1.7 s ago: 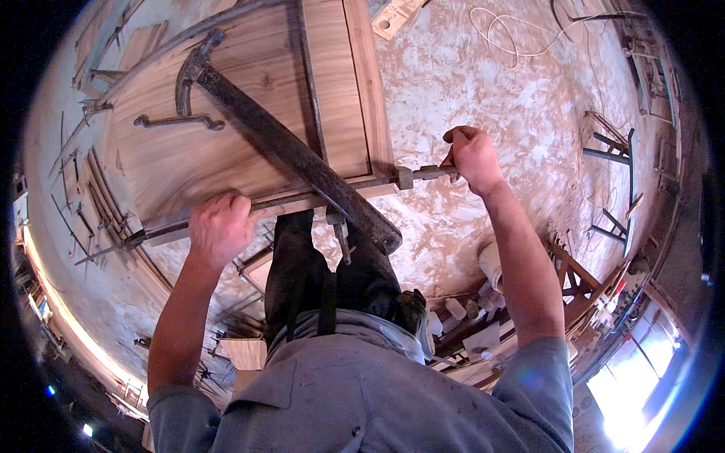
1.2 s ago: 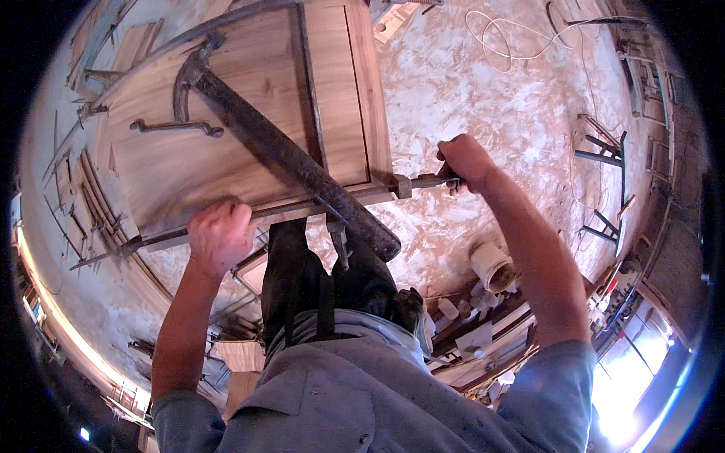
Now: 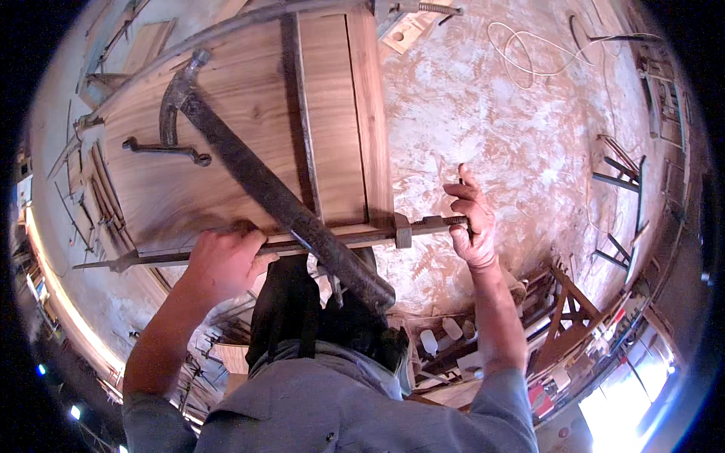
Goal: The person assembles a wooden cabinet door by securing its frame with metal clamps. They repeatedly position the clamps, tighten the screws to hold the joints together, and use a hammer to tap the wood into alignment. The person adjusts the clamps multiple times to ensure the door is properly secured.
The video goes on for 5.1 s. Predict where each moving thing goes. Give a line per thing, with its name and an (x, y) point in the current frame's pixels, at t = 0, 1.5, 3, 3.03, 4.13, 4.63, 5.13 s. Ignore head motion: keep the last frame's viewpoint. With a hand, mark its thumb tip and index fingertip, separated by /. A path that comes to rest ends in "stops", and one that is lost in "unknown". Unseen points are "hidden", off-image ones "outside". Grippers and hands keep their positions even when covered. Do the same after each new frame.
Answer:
long metal bar clamp: (289, 246) (291, 239) (286, 234) (287, 234) (266, 247) (238, 250) (251, 235)
claw hammer: (261, 183) (261, 183) (261, 183) (261, 183) (261, 183) (261, 183) (245, 150)
left hand: (266, 262)/(248, 252) (281, 247)/(260, 243) (277, 244)/(258, 237) (277, 245)/(257, 238) (160, 239)/(165, 235) (159, 239)/(170, 237) (160, 237)/(170, 238)
right hand: (444, 226)/(453, 207) (463, 199)/(466, 199) (480, 186)/(458, 194) (483, 186)/(459, 195) (409, 249)/(435, 217) (394, 240)/(412, 226) (306, 232)/(337, 179)

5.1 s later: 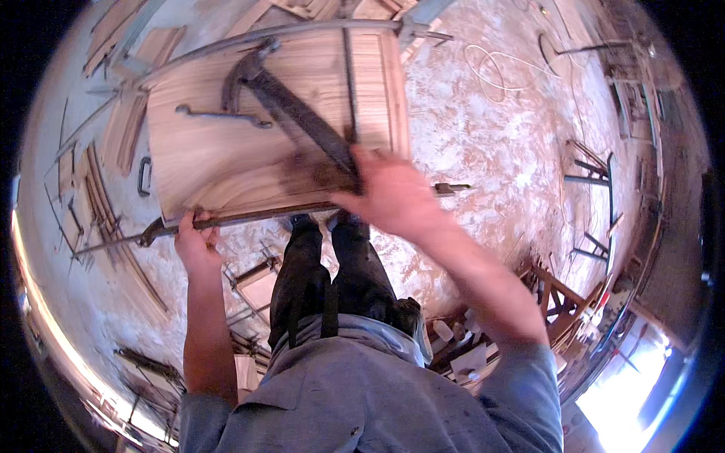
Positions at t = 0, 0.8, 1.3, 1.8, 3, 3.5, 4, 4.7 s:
long metal bar clamp: (278, 212) (286, 207) (282, 211) (265, 226) (324, 309) (333, 270) (311, 256) (419, 184)
claw hammer: (306, 119) (396, 255) (394, 260) (305, 126) (324, 74) stops
left hand: (187, 209)/(197, 212) (177, 205)/(184, 212) (176, 209)/(189, 213) (175, 225)/(189, 231) (209, 301)/(225, 298) (211, 270)/(233, 274) (215, 248)/(233, 255) (201, 218)/(208, 204)
right hand: (348, 186)/(370, 149) (393, 295)/(411, 286) (389, 303)/(407, 290) (307, 162)/(332, 156) (446, 297)/(442, 272) (424, 262)/(428, 251) (406, 253)/(405, 246) (416, 188)/(417, 180)

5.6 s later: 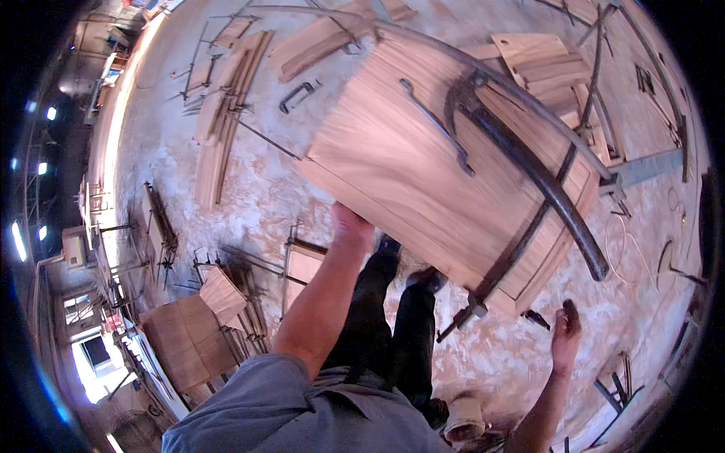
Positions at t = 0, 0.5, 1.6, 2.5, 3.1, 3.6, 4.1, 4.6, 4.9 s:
long metal bar clamp: (537, 319) (505, 307) (279, 142) (328, 149) (512, 294) (512, 301) (281, 158) (284, 151) (517, 300)
left hand: (341, 183)/(358, 171) (315, 177)/(332, 168) (353, 184)/(365, 170) (336, 191)/(370, 173) (331, 162)/(347, 157) (337, 176)/(354, 172) (360, 182)/(366, 172) (355, 182)/(359, 178) (336, 172)/(346, 166)
right hand: (554, 316)/(556, 306) (560, 331)/(541, 335) (514, 313)/(518, 293) (526, 347)/(537, 334) (507, 300)/(511, 287) (509, 304)/(514, 292) (524, 309)/(523, 292) (521, 308)/(523, 295) (509, 306)/(514, 287)

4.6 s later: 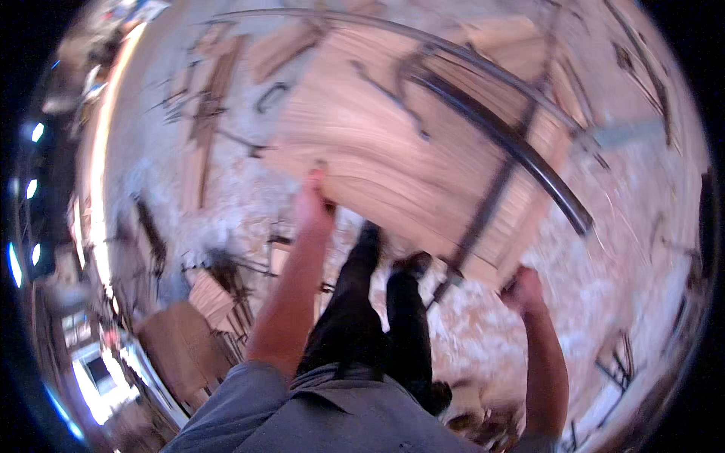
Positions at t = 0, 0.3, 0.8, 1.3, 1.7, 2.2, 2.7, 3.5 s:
long metal bar clamp: (244, 144) (492, 276) (486, 272) (471, 268) (495, 276) (492, 279) (481, 282) (489, 283)
left hand: (313, 168)/(319, 164) (295, 160)/(305, 154) (291, 153)/(305, 149) (290, 157)/(304, 151) (288, 152)/(301, 149) (288, 155)/(302, 152) (290, 158)/(304, 154) (290, 162)/(301, 158)
right hand: (499, 286)/(500, 272) (484, 283)/(488, 263) (487, 244)/(475, 252) (564, 275)/(541, 279) (567, 291)/(544, 275) (529, 295)/(520, 287) (503, 257)/(496, 265) (495, 251)/(489, 279)

